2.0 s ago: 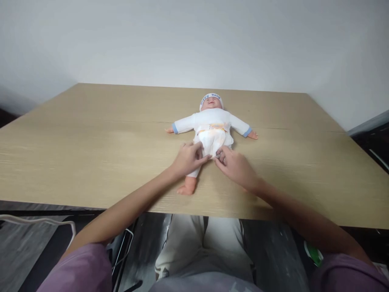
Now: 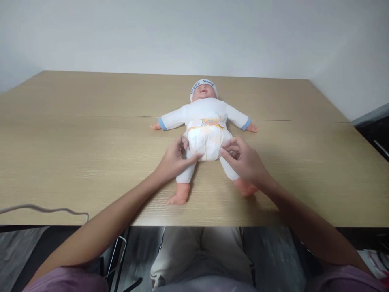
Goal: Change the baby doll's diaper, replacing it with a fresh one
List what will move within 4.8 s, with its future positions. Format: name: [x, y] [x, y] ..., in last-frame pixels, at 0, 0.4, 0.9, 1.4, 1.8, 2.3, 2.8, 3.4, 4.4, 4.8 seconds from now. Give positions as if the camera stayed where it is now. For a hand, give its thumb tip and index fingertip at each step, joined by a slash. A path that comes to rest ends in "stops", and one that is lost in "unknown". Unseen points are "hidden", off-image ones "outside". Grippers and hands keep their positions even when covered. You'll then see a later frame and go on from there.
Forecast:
baby doll in white outfit: [205, 129] [205, 129] [205, 129] [205, 129] [205, 129] [205, 129] [205, 129] [206, 130] [207, 130] [214, 133]
white diaper with orange print: [205, 140] [206, 140] [206, 140] [207, 140] [207, 140] [207, 140] [206, 139] [207, 141] [209, 142] [219, 141]
left hand: [201, 155]/[184, 151] [200, 155]/[186, 146] [200, 151]/[197, 152] [198, 149]/[198, 148] [195, 146]/[197, 147] [195, 147]/[197, 147] [195, 147]/[197, 148] [180, 126]/[173, 109] [181, 123]/[176, 114] [186, 129]/[181, 123]
right hand: [220, 151]/[226, 150] [218, 150]/[223, 152] [215, 152]/[216, 156] [226, 144]/[219, 158] [225, 145]/[224, 160] [224, 145]/[222, 152] [225, 144]/[222, 147] [235, 126]/[237, 113] [229, 120]/[231, 114] [232, 124]/[234, 116]

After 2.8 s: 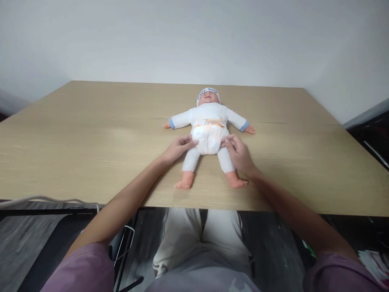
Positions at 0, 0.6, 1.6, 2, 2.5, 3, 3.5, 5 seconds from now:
baby doll in white outfit: [209, 128] [209, 130] [209, 130] [215, 133] [251, 280] [218, 287] outside [223, 276]
white diaper with orange print: [209, 137] [210, 140] [211, 142] [220, 141] outside [243, 288] outside outside
left hand: [199, 141]/[200, 144] [186, 126]/[180, 112] [187, 124]/[183, 117] [192, 129]/[188, 124] [194, 287]/[192, 263] outside/[175, 284] outside/[241, 283] outside/[260, 275]
right hand: [224, 139]/[223, 143] [235, 127]/[236, 116] [229, 122]/[231, 117] [232, 125]/[234, 118] [257, 221]/[242, 201] [230, 244]/[220, 228] [240, 254]/[240, 264] outside

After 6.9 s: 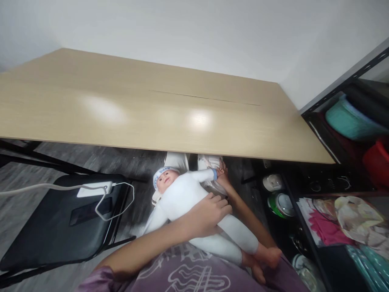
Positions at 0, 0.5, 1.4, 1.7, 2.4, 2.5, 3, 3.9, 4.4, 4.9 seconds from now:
baby doll in white outfit: [196, 207] [193, 208] [192, 208] [187, 213] [210, 194] [208, 178] [207, 159] [202, 118] [202, 97] [203, 93]
left hand: [222, 227]/[226, 216] [222, 225]/[224, 213] [219, 224]/[224, 213] [217, 230]/[222, 214] [169, 177]/[157, 154] [171, 163]/[161, 139] [180, 146]/[176, 130] [176, 111]/[169, 109] [180, 93]/[171, 89] [180, 91]/[172, 86]

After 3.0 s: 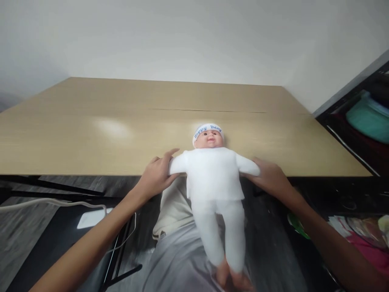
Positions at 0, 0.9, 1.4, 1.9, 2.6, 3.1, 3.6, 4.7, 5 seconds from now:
baby doll in white outfit: [215, 188] [206, 134] [204, 111] [204, 106] stops
white diaper with orange print: [218, 193] [218, 193] [218, 193] [218, 193] [218, 193] [218, 193] [218, 193] [223, 204] [234, 250]
left hand: [182, 171]/[178, 152] [177, 129]/[170, 126] [181, 109]/[171, 105] [180, 107]/[172, 102] [179, 108]/[174, 101] [174, 110]/[172, 101] [194, 192]/[199, 184] [226, 198]/[218, 198] [233, 247]/[224, 219]
right hand: [240, 172]/[246, 169] [229, 130]/[237, 131] [225, 111]/[232, 109] [226, 109]/[230, 102] [228, 111]/[232, 107] [230, 112]/[235, 103] [238, 169]/[237, 159] [229, 199]/[230, 196] [239, 239]/[238, 219]

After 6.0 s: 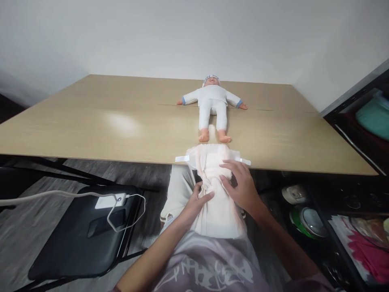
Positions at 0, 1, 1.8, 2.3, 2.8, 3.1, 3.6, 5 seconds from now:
baby doll in white outfit: [213, 101] [213, 101] [210, 97] [207, 93] [207, 94] [209, 94] [209, 99] [205, 112]
white diaper with orange print: [216, 187] [211, 164] [215, 164] [210, 141] [206, 122] [206, 116] stops
left hand: [214, 191]/[206, 184] [202, 138]/[221, 134] [224, 101]/[223, 93] [220, 80]/[222, 74] [221, 86]/[218, 81] [221, 99]/[222, 92] [196, 124]/[203, 116] [196, 127]/[198, 126]
right hand: [222, 175]/[218, 167] [203, 163]/[200, 148] [203, 147]/[198, 136] unknown

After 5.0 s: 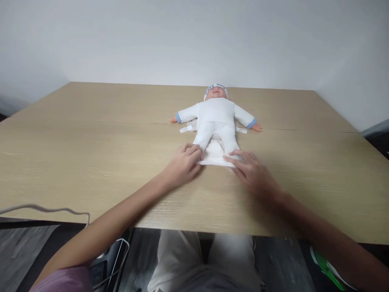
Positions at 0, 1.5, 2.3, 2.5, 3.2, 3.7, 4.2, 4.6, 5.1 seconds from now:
white diaper with orange print: [216, 151] [211, 141] [211, 145] [211, 145] [211, 146] [212, 146] [210, 145] stops
left hand: [199, 164]/[203, 162] [201, 122]/[198, 125] [235, 144]/[230, 133] [234, 144]/[230, 132] [230, 143]/[230, 126] [230, 136]/[228, 123] [187, 141]/[187, 138] [182, 142]/[175, 144] [186, 125]/[179, 136]
right hand: [233, 168]/[222, 158] [225, 130]/[222, 129] [239, 148]/[246, 149] [240, 147]/[247, 152] [223, 126]/[227, 133] [230, 146]/[222, 129] [232, 145]/[227, 126] [200, 136]/[197, 135] [194, 135]/[194, 129]

